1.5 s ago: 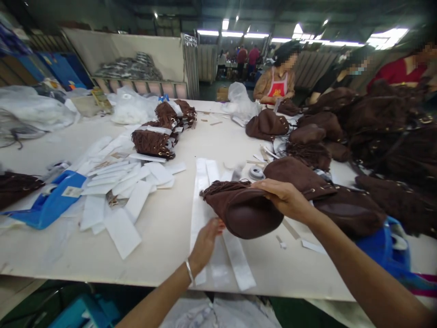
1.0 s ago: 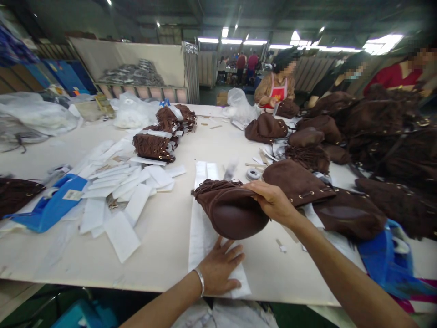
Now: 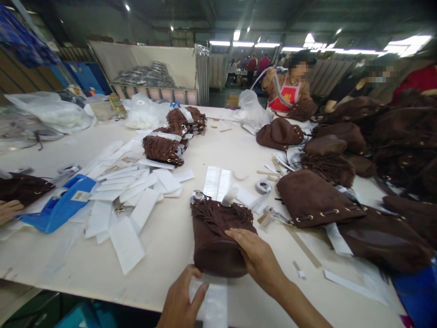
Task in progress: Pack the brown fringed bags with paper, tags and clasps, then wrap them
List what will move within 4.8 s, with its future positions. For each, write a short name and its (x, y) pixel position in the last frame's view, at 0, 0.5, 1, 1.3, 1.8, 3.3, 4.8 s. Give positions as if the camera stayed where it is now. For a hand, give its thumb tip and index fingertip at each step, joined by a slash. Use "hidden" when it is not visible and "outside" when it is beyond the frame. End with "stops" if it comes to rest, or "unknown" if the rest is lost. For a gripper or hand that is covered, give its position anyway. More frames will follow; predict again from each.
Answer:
left hand: (205, 285)/(204, 274) (199, 258)/(199, 237) (201, 253)/(198, 242) (200, 248)/(197, 243) (210, 250)/(204, 251) (202, 250)/(203, 231) (203, 259)/(211, 247)
right hand: (243, 250)/(225, 235) (240, 248)/(225, 233) (253, 254)/(257, 232) (247, 252)/(252, 229) (248, 253)/(244, 240) (247, 249)/(244, 242) (221, 276)/(212, 256)

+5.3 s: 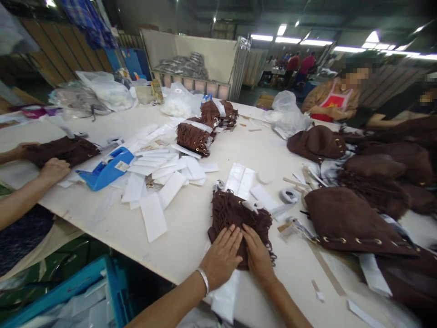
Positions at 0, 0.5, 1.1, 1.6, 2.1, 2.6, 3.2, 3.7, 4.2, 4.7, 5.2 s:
brown fringed bag: (240, 224) (238, 229) (237, 229) (240, 229) (242, 226) (249, 226) (241, 228) (243, 226) (246, 226) (245, 225) (244, 231)
left hand: (241, 260)/(243, 236) (237, 259)/(237, 240) (205, 234)/(212, 234) (213, 237)/(219, 229) (227, 257)/(228, 235) (262, 256)/(267, 251) (255, 265)/(258, 257) (245, 257)/(251, 259) (250, 256)/(255, 259) (247, 263)/(256, 264) (237, 243)/(244, 226)
right hand: (251, 244)/(242, 228) (222, 207)/(214, 196) (218, 198)/(220, 191) (219, 198)/(221, 192) (226, 230)/(228, 213) (257, 256)/(252, 239) (267, 209)/(265, 207) (267, 203)/(268, 202) (272, 209)/(272, 206) (270, 240)/(265, 230) (263, 240)/(256, 233)

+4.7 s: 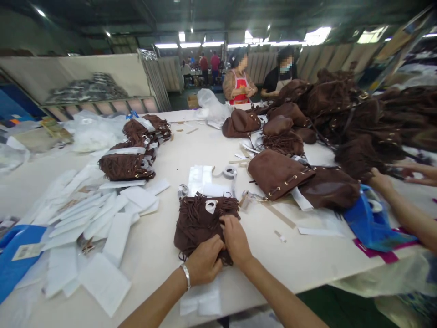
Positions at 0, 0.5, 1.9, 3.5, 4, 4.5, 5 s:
brown fringed bag: (205, 226) (208, 231) (205, 231) hidden hidden hidden (198, 221)
brown hang tag with string: hidden hidden hidden hidden (72, 191) (81, 180) (192, 178)
left hand: (218, 260)/(225, 255) (205, 248)/(204, 228) (170, 248)/(164, 241) unknown
right hand: (230, 225)/(223, 219) (226, 228)/(219, 226) (214, 233)/(214, 222) (77, 188)/(78, 187) (71, 190)/(80, 188) (75, 179)/(80, 180) (192, 180)/(192, 179)

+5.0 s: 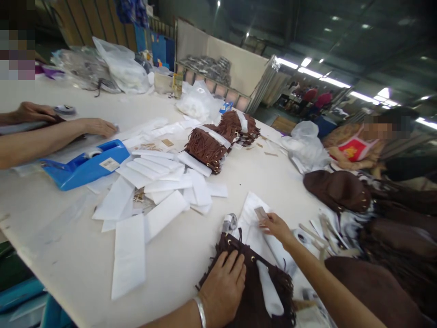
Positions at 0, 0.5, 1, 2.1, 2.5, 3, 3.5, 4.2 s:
brown fringed bag: (251, 287) (251, 282) (255, 298) (237, 268) (241, 268) (243, 266) (243, 262) (242, 263)
brown hang tag with string: (261, 214) (250, 214) (259, 224) (231, 229) (237, 225) stops
left hand: (246, 288)/(248, 267) (237, 274)/(238, 260) (238, 280)/(255, 262) (220, 222)/(220, 223) (239, 223)/(232, 233) (238, 220)/(230, 231) (236, 225)/(233, 230) (233, 217)/(224, 225)
right hand: (262, 219)/(260, 214) (250, 216)/(249, 217) (292, 219)/(292, 222) (234, 232)/(232, 234) (239, 229)/(235, 230) (240, 227)/(236, 226) stops

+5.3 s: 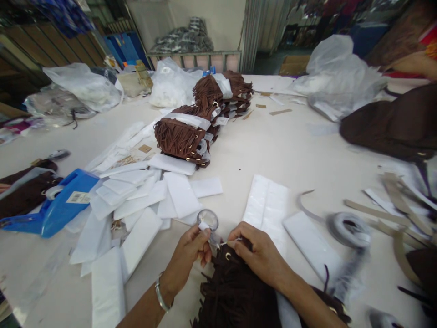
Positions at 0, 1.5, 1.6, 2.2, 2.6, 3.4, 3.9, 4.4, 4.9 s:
brown fringed bag: (240, 293) (236, 288) (235, 289) (235, 296) (236, 300) (233, 303) (234, 303) (234, 298) (233, 299)
brown hang tag with string: (229, 241) (218, 244) (219, 244) (220, 245) (225, 240) (216, 238) stops
coiled strap wrapped in white paper: (207, 221) (205, 221) (206, 219) (216, 223) stops
left hand: (210, 230)/(214, 236) (210, 229)/(210, 228) (211, 228)/(212, 227) (211, 245)/(211, 255) (218, 261)/(221, 264) (204, 232)/(208, 233) (216, 246)/(216, 252) stops
right hand: (235, 243)/(231, 246) (228, 241)/(224, 244) (228, 241)/(222, 244) (224, 244)/(218, 248) (226, 245)/(216, 235) (221, 243)/(220, 247) stops

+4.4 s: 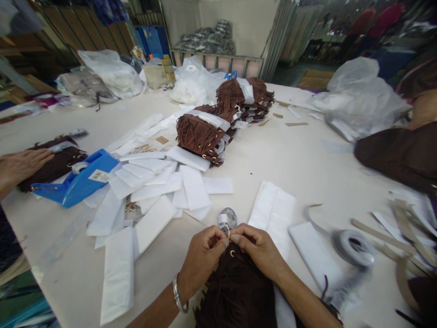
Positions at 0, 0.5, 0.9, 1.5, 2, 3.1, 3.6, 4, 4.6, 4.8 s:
brown fringed bag: (240, 290) (240, 291) (242, 293) (257, 296) (257, 296) (243, 301) (246, 306) (264, 303) stops
brown hang tag with string: (227, 232) (227, 234) (228, 233) (241, 233) (239, 234) (191, 225) (185, 239) stops
coiled strap wrapped in white paper: (227, 219) (227, 219) (227, 219) (227, 219) (227, 219) (227, 219) (227, 219) (224, 228) (237, 235) (236, 236)
left hand: (228, 240)/(225, 247) (228, 241)/(227, 248) (228, 238)/(228, 246) (222, 237)/(231, 236) (232, 242)/(228, 221) (198, 223)/(200, 223) (183, 238)/(174, 217) (236, 259)/(239, 243) (231, 260)/(234, 249) (230, 257)/(235, 248)
right hand: (234, 236)/(230, 239) (234, 238)/(231, 241) (235, 238)/(234, 243) (258, 234)/(250, 223) (254, 238)/(251, 240) (234, 257)/(236, 243) (236, 249)/(234, 237) (229, 228)/(213, 229) (233, 238)/(228, 232) (233, 238)/(230, 231)

